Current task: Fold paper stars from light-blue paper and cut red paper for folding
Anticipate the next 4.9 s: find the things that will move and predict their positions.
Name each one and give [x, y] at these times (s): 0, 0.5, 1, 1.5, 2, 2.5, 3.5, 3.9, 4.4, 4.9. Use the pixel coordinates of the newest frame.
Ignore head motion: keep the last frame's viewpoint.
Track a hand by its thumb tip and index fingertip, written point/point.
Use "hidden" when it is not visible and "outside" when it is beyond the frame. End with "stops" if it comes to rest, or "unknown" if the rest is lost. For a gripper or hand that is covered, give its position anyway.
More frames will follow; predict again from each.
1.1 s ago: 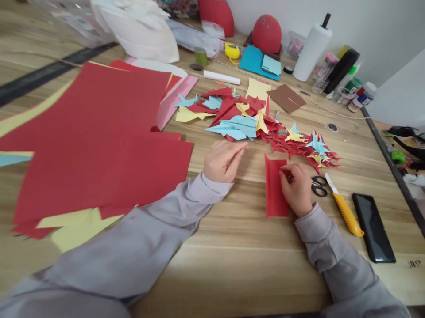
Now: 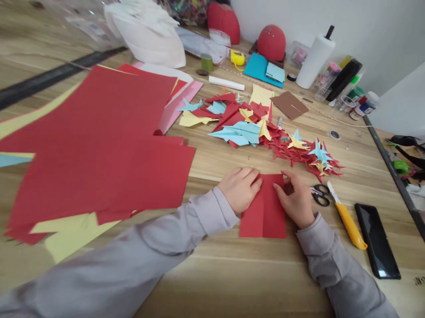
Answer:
left hand: [261, 188]/[262, 181] [260, 186]/[261, 173] [262, 185]/[262, 173] [261, 185]/[262, 173] [259, 180]/[263, 171] [259, 180]/[265, 171] [258, 180]/[261, 165] [258, 180]/[265, 172] [261, 182]/[266, 176] [260, 183]/[264, 176]
right hand: [276, 184]/[280, 173] [275, 182]/[280, 168] [277, 182]/[272, 176] [276, 188]/[263, 185] [273, 190]/[262, 185] stops

